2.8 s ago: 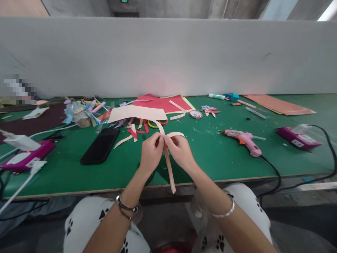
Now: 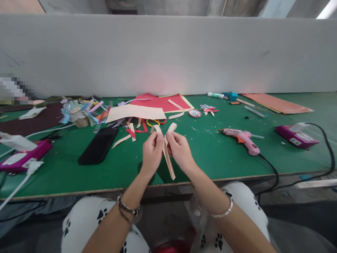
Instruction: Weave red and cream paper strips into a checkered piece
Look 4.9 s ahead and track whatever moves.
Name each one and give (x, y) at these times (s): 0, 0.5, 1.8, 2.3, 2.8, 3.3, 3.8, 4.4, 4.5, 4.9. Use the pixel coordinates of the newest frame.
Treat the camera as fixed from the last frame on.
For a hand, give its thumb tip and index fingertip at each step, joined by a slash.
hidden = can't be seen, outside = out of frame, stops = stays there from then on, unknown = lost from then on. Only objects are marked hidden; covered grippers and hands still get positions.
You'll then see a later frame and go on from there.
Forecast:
long cream paper strip: (162, 138) (161, 136) (160, 133) (162, 133) (160, 131) (163, 133) (160, 128) (157, 128) (163, 126) (163, 124)
long cream paper strip: (169, 133) (167, 131) (168, 131) (170, 131) (168, 129) (173, 128) (168, 128) (175, 129) stops
left hand: (163, 135)/(160, 146) (164, 135)/(159, 147) (163, 136)/(162, 148) (167, 136)/(165, 146) (164, 135)/(163, 147) (169, 138)/(165, 149) (164, 136)/(162, 147) stops

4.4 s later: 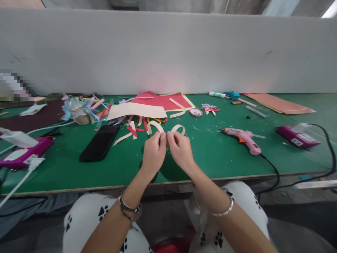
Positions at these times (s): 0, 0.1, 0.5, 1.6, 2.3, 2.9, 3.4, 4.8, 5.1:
long cream paper strip: (158, 126) (165, 124) (165, 123) (156, 126) (138, 111) (128, 126) stops
long cream paper strip: (177, 127) (178, 125) (176, 126) (176, 127) (223, 123) (209, 116) (175, 134) (179, 135) (181, 131)
left hand: (165, 134)/(164, 146) (166, 136)/(165, 146) (166, 135)/(164, 147) (157, 128)/(158, 142) (145, 109)/(145, 108) (187, 138)/(191, 148) (173, 134)/(180, 137) (176, 138)/(177, 149) (166, 137)/(167, 146)
right hand: (168, 132)/(171, 145) (170, 132)/(172, 144) (168, 132)/(169, 145) (178, 125)/(178, 139) (229, 105)/(220, 113) (218, 129)/(210, 150) (181, 130)/(175, 121) (183, 127)/(184, 136) (197, 119)/(198, 128)

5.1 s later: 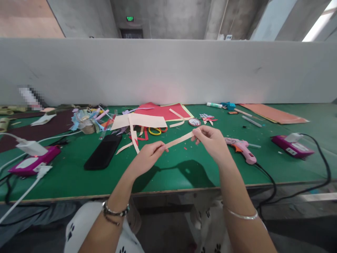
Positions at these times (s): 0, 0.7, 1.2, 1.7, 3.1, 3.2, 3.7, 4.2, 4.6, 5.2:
long cream paper strip: (179, 141) (168, 146) (170, 144) (152, 151) (159, 144) (159, 144) (157, 143) (150, 145) (118, 144) (142, 173)
curled cream paper strip: (182, 117) (182, 117) (182, 117) (176, 115) (160, 146) (160, 146) (160, 145) (173, 138) (177, 131) (177, 131)
left hand: (165, 146)/(166, 155) (165, 147)/(164, 151) (167, 145)/(166, 146) (131, 136)/(135, 138) (159, 138)/(157, 140) (159, 138)/(158, 139) (161, 139)/(159, 144) (130, 127)/(133, 128) (74, 122)/(77, 125) (134, 127)/(137, 128)
right hand: (193, 130)/(194, 138) (176, 147)/(176, 153) (174, 144)/(183, 152) (172, 124)/(171, 120) (160, 139)/(166, 145) (160, 139)/(166, 143) (160, 140)/(161, 143) (180, 128)/(179, 131) (184, 139)/(182, 141) (151, 185)/(127, 166)

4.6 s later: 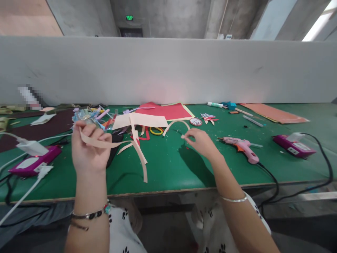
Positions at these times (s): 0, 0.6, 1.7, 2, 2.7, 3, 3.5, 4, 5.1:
long cream paper strip: (121, 143) (146, 173) (173, 135) (173, 130) (172, 145) (170, 156) (172, 145) (166, 159) (176, 148)
left hand: (76, 121)/(80, 125) (137, 126)/(140, 128) (145, 131)/(153, 136) (155, 136)/(158, 125) (145, 131)/(176, 139) (172, 141)/(176, 156) (173, 147)/(169, 157) (176, 150)/(178, 161) (173, 150)/(174, 161)
right hand: (187, 139)/(184, 141) (155, 186)/(131, 166) (190, 142)/(175, 141) (180, 138)/(171, 131) (177, 146)/(162, 140) (178, 146)/(166, 154) (173, 148)/(167, 140) (180, 143)/(176, 145) (186, 142)/(183, 147)

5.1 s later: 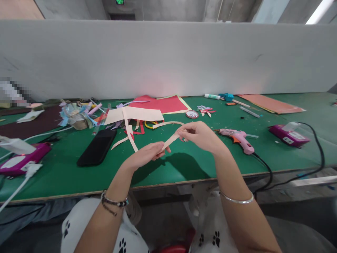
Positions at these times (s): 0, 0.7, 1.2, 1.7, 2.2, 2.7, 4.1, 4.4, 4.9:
left hand: (167, 143)/(169, 154) (169, 147)/(172, 147) (168, 143)/(171, 154) (169, 145)/(169, 155) (168, 147)/(167, 158) (160, 140)/(157, 148) (161, 138)/(164, 141) stops
right hand: (180, 134)/(177, 139) (179, 136)/(177, 141) (180, 135)/(181, 142) (181, 132)/(180, 138) (172, 143)/(171, 147) (186, 134)/(187, 142) (172, 140)/(174, 147) stops

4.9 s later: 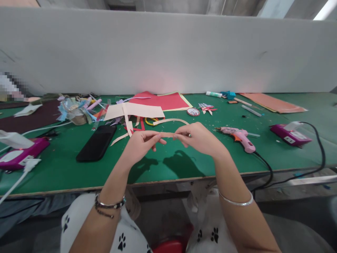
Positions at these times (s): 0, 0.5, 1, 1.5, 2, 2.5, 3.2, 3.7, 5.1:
long cream paper strip: (167, 135) (167, 135) (168, 132) (169, 126) (167, 123) (166, 124) (166, 132) (168, 134) (178, 135)
left hand: (162, 136)/(165, 139) (163, 135)/(167, 137) (158, 132)/(160, 134) (150, 128)/(154, 130) (146, 127)/(150, 130) (145, 128)/(149, 130) (146, 130)/(144, 127) (168, 136)/(166, 147) (157, 134)/(159, 132)
right hand: (176, 136)/(177, 145) (175, 136)/(176, 145) (181, 134)/(182, 139) (187, 126)/(188, 131) (189, 120)/(187, 124) (188, 121)/(189, 128) (180, 126)/(183, 134) (169, 133)/(172, 141) (191, 122)/(194, 131)

